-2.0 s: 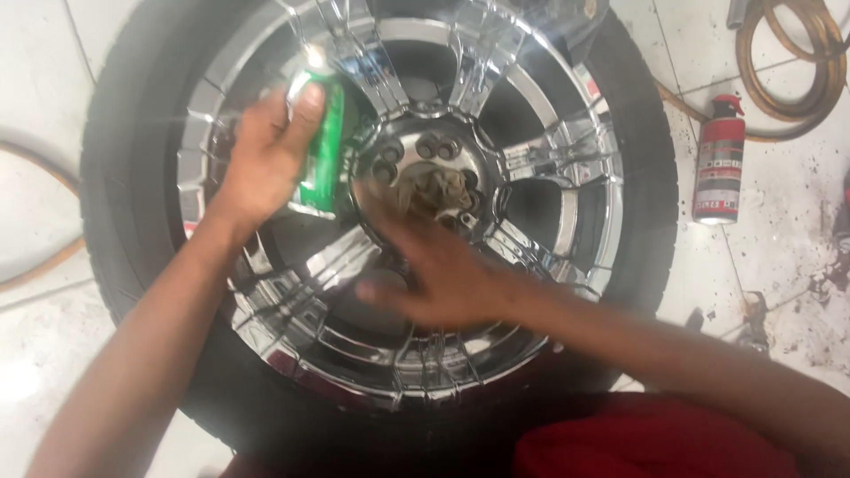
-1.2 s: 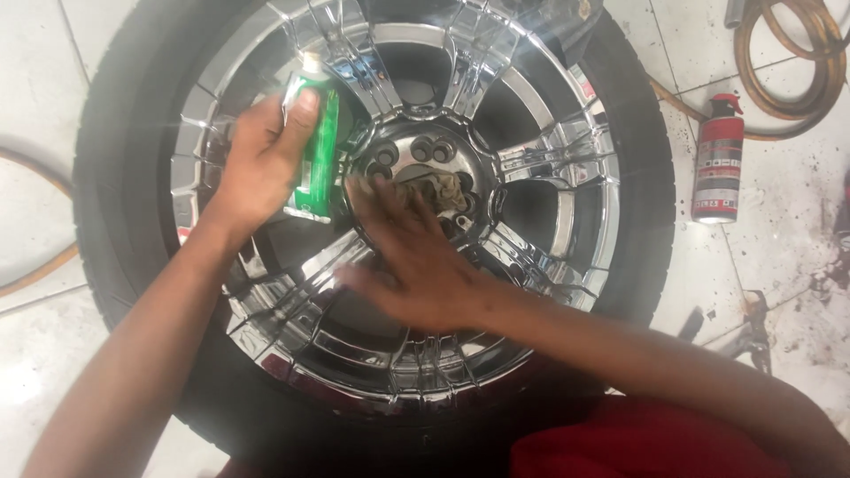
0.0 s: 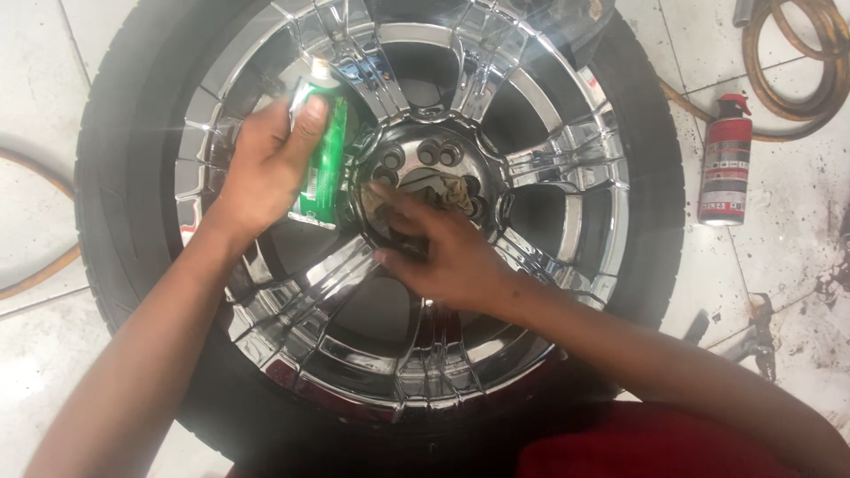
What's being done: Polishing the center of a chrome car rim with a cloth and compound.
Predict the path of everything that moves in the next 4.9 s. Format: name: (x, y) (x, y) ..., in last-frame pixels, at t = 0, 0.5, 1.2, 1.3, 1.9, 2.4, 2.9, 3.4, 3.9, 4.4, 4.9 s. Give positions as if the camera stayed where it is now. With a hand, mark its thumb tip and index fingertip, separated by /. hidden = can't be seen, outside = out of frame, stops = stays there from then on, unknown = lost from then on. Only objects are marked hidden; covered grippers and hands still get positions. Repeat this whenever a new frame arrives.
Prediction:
green polishing compound tube: (320, 147) (335, 154) (332, 150) (331, 151) (335, 150) (328, 148) (323, 153) (335, 152) (353, 165) (355, 171) (359, 173)
left hand: (319, 103)/(327, 125) (344, 124)/(319, 159) (338, 118)/(322, 149) (337, 117)/(323, 149) (340, 117)/(322, 152) (335, 113)/(333, 136) (327, 117)/(319, 149) (338, 128)/(329, 154) (363, 171)/(351, 165) (365, 186)/(360, 158) (370, 191)/(365, 162)
right hand: (379, 261)/(374, 180) (449, 178)/(425, 147) (380, 265)/(377, 206) (379, 267)/(376, 211) (396, 242)/(388, 195) (402, 250)/(372, 198) (362, 340)/(292, 300) (460, 267)/(438, 213) (498, 188)/(501, 201) (487, 134)/(453, 191) (461, 162)/(444, 176)

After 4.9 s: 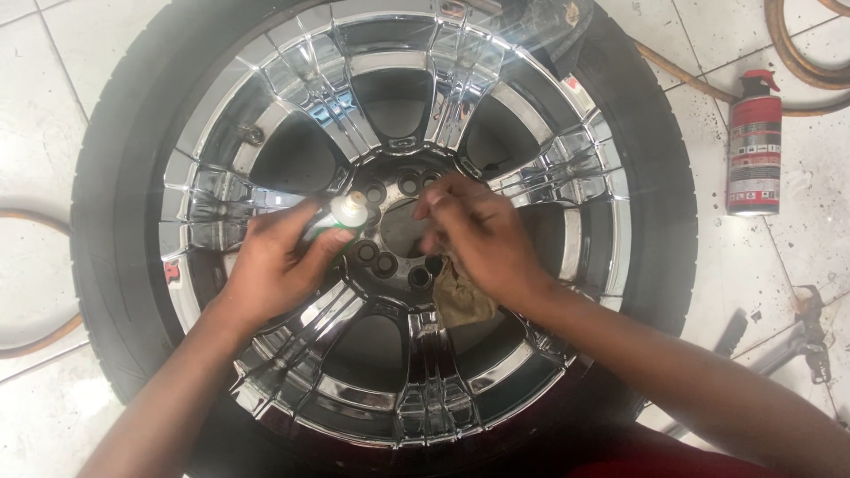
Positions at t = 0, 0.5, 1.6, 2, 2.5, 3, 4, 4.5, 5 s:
green polishing compound tube: (337, 220) (351, 227) (354, 232) (346, 226) (342, 229) (348, 228) (364, 229) (363, 230) (371, 230)
left hand: (350, 237)/(343, 207) (353, 246)/(357, 227) (348, 244)/(358, 232) (347, 242)/(351, 230) (350, 242)/(348, 221) (351, 243)/(352, 227) (356, 253)/(350, 212) (361, 250)/(353, 214) (359, 252)/(358, 218)
right hand: (437, 200)/(423, 214) (394, 268)/(390, 189) (391, 281)/(377, 213) (423, 323)/(408, 243) (375, 377)/(375, 280) (376, 370)/(389, 299) (414, 368)/(415, 312) (404, 358)/(398, 306) (383, 366)/(365, 279)

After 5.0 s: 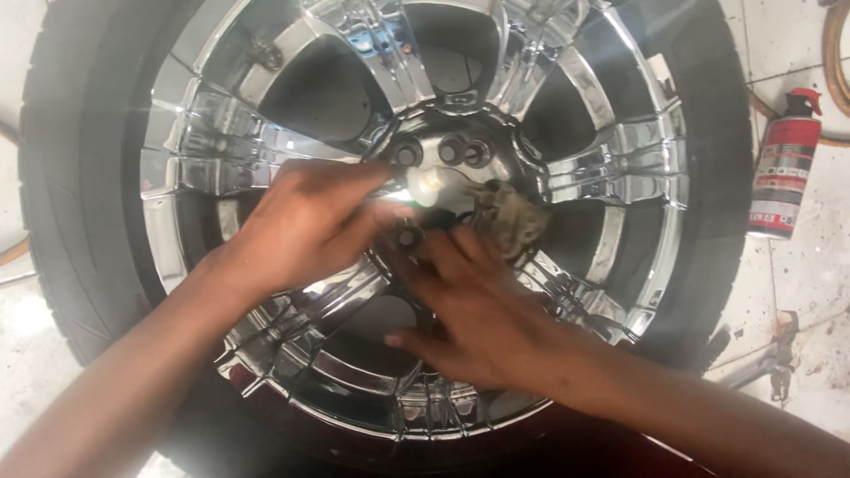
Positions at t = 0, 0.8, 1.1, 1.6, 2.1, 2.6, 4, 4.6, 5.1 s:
green polishing compound tube: (408, 190) (389, 179) (388, 178) (393, 177) (395, 174) (406, 184) stops
left hand: (389, 213)/(394, 173) (391, 199)/(388, 178) (393, 196)/(392, 171) (396, 198)/(385, 181) (396, 197)/(397, 170) (389, 209)/(402, 179) (384, 206)/(406, 175) (398, 210)/(406, 163) (402, 205)/(403, 163)
right hand: (396, 343)/(388, 245) (425, 344)/(413, 279) (409, 351)/(388, 260) (417, 350)/(436, 256) (420, 359)/(429, 268) (433, 273)/(457, 152) (455, 276)/(455, 176) (440, 359)/(436, 239) (443, 331)/(425, 258)

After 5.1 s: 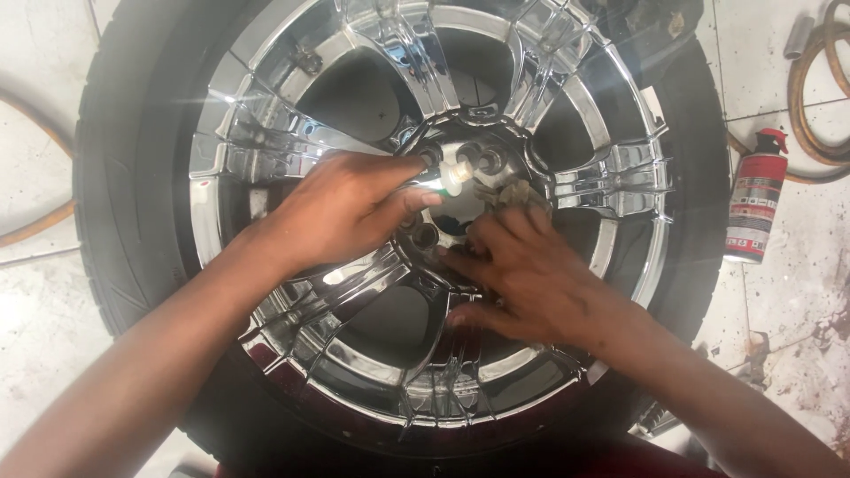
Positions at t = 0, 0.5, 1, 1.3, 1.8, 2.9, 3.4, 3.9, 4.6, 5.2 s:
green polishing compound tube: (434, 182) (433, 173) (427, 172) (425, 170) (419, 160) (382, 165) stops
small dirty beige cloth: (518, 200) (518, 200) (508, 258) (488, 253) (434, 302) (429, 247) (426, 260) (400, 246) (434, 266) (432, 268)
left hand: (425, 203)/(428, 165) (424, 194)/(434, 165) (422, 193)/(437, 167) (425, 188)/(434, 166) (419, 177)/(433, 157) (402, 138)/(412, 128) (394, 133)/(406, 136) (397, 138)/(403, 141) (407, 145)/(413, 142) (397, 142)/(406, 139)
right hand: (453, 323)/(438, 256) (454, 320)/(440, 252) (509, 248)/(486, 188) (492, 235)/(493, 210) (423, 307)/(411, 294) (413, 252)/(402, 232) (420, 269)/(413, 256) (389, 235)/(381, 214) (431, 285)/(417, 268) (437, 277)/(423, 267)

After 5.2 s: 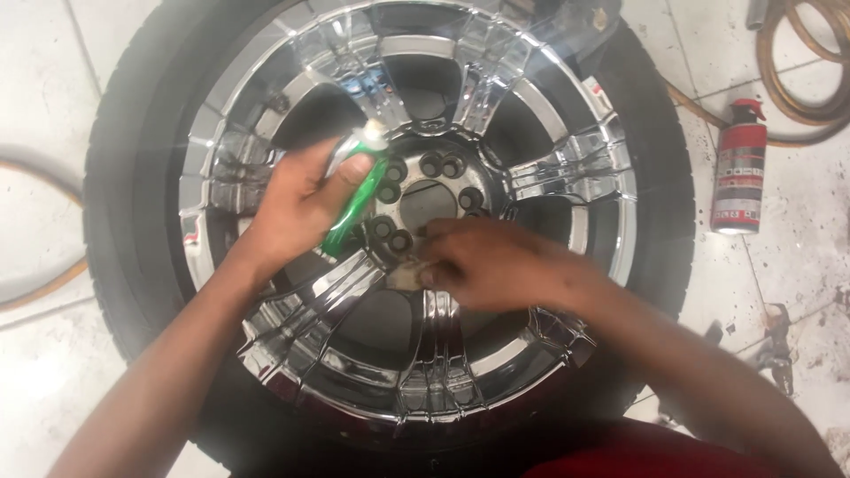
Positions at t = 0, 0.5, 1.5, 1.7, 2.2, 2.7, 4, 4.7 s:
small dirty beige cloth: (409, 271) (385, 250) (396, 260) (407, 276) (385, 258) (392, 270) (392, 264) (387, 265)
left hand: (364, 162)/(377, 160) (377, 158)/(388, 154) (377, 162)/(389, 155) (374, 165)/(386, 151) (375, 163)/(387, 151) (369, 162)/(385, 154) (382, 166)/(393, 150) (375, 164)/(390, 152)
right hand: (424, 282)/(413, 276) (385, 248)/(391, 241) (417, 270)/(385, 247) (426, 286)/(408, 279) (392, 260)/(385, 244) (416, 275)/(395, 273) (401, 267)/(395, 265) (399, 269)/(390, 253)

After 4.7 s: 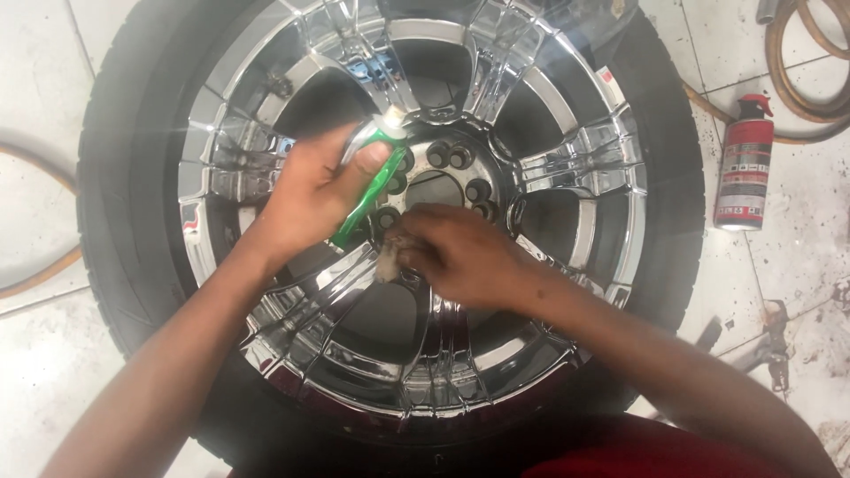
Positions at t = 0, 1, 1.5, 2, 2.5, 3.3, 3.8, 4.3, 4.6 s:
small dirty beige cloth: (392, 255) (409, 253) (411, 238) (410, 239) (413, 234) (420, 244) (416, 248) (414, 255) (408, 234)
right hand: (405, 259)/(394, 243) (418, 252)/(422, 238) (430, 246)/(417, 225) (428, 248)/(423, 228) (432, 245)/(422, 224) (438, 254)/(423, 232) (430, 254)/(416, 237) (425, 271)/(419, 245) (411, 241)/(416, 215)

